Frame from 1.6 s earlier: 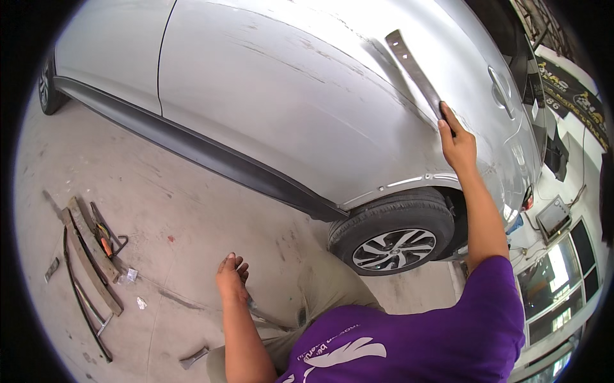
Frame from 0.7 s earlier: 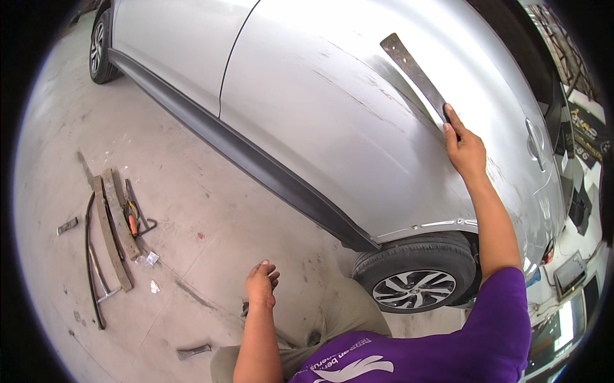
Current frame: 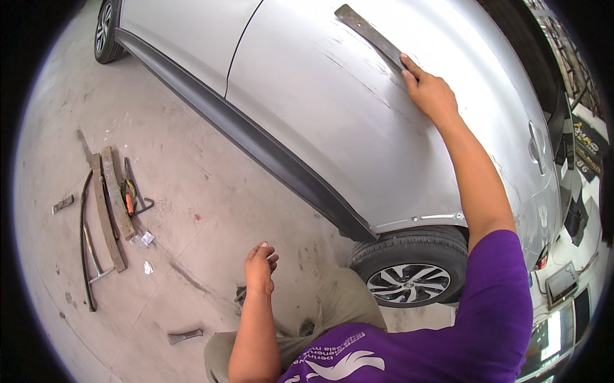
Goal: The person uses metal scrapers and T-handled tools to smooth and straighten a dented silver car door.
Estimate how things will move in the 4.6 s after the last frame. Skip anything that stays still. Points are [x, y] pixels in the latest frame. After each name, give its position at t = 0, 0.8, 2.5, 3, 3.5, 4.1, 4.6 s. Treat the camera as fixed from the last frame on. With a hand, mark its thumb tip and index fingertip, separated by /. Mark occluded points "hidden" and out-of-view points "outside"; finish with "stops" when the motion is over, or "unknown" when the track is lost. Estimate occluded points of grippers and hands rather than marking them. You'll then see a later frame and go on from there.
flat metal scraper bar: [374, 39] [307, 34] [337, 111] [326, 112] [370, 176] [345, 142] [331, 97]
left hand: [265, 244]/[265, 243] [268, 242]/[269, 240] [333, 145]/[315, 127] [326, 149]/[306, 133] [359, 201]/[353, 180] [347, 174]/[330, 163] [332, 132]/[312, 122]
right hand: [407, 73]/[403, 58] [347, 71]/[345, 50] unknown

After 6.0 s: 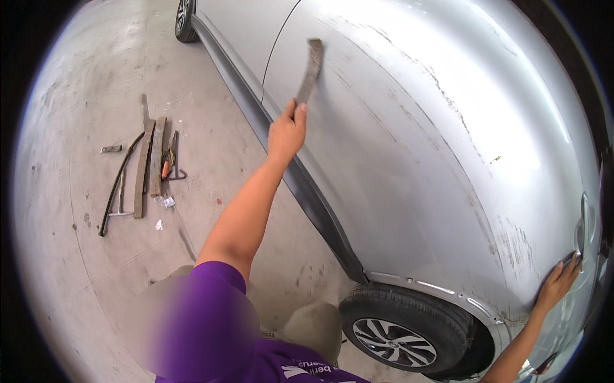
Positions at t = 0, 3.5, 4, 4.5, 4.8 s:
flat metal scraper bar: [309, 79] [322, 33] [347, 33] [350, 52] [377, 54]
left hand: [300, 108]/[289, 101] [309, 55]/[301, 48] [333, 62]/[320, 48] [340, 86]/[329, 68] [363, 98]/[349, 77]

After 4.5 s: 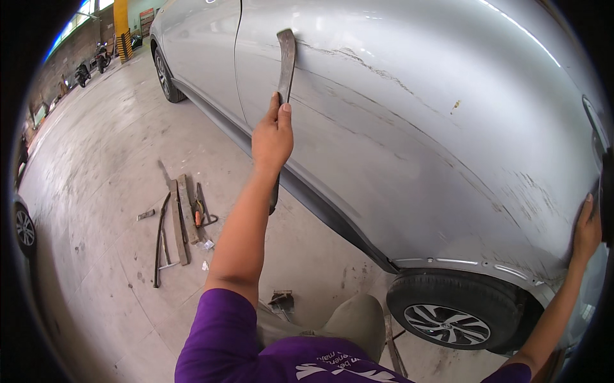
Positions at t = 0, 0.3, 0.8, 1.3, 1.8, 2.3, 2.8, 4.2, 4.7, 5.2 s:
flat metal scraper bar: [287, 72] [305, 64] [314, 70] [290, 63] [414, 133] [410, 134] [389, 118] [412, 235] [479, 162] [471, 143]
left hand: [289, 106]/[278, 93] [308, 109]/[294, 94] [308, 116]/[299, 98] [296, 106]/[283, 95] [371, 180]/[366, 145] [378, 181]/[372, 150] [368, 169]/[358, 138] [342, 286]/[346, 282] [291, 275]/[291, 273] [283, 275]/[282, 273]

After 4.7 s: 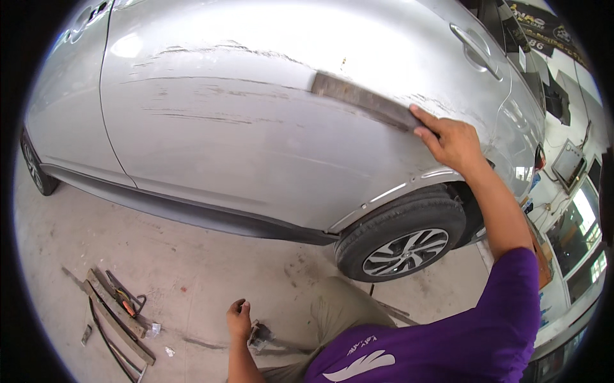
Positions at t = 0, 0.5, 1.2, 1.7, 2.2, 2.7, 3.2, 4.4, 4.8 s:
flat metal scraper bar: [369, 102] [356, 91] [375, 81] [348, 71] [289, 65] [266, 58] [236, 54] [165, 56] [131, 49]
right hand: [420, 131]/[416, 107] [409, 122]/[401, 100] [419, 124]/[411, 103] [397, 106]/[389, 87] [350, 91]/[337, 73] [327, 77]/[314, 63] [295, 65]/[286, 53] [207, 54]/[202, 46] [164, 57]/[161, 48]

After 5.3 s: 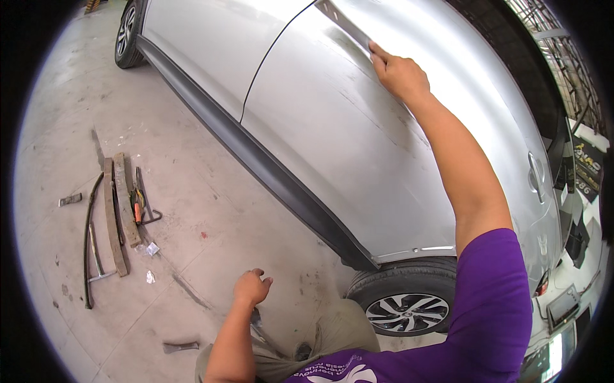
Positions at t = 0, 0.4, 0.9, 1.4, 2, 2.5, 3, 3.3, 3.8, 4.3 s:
flat metal scraper bar: [349, 27] [364, 48] [384, 59] [401, 70] [419, 98] [410, 87] [377, 62] [372, 42] [368, 43] [378, 41]
right hand: [378, 60]/[374, 52] [398, 77]/[394, 68] [416, 95]/[412, 84] [430, 113]/[426, 102] [447, 135]/[443, 122] [440, 119]/[435, 107] [408, 86]/[399, 75] [402, 74]/[396, 64] [397, 79]/[391, 67] [403, 83]/[400, 71]

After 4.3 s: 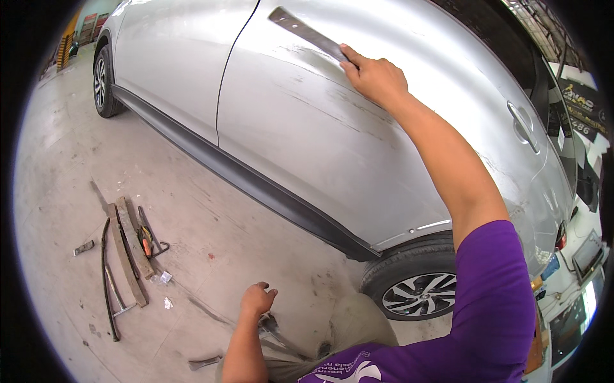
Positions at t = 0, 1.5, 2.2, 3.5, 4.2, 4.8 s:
flat metal scraper bar: [313, 36] [309, 51] [287, 138] [286, 277] [271, 289] [260, 289]
left hand: [275, 291]/[266, 286] [277, 292]/[268, 288] [276, 293]/[267, 288] [262, 321]/[248, 318] outside outside
right hand: [348, 68]/[345, 58] [339, 66]/[336, 54] [325, 158]/[323, 143] [302, 293]/[302, 288] [290, 308]/[287, 301] [271, 305]/[268, 298]

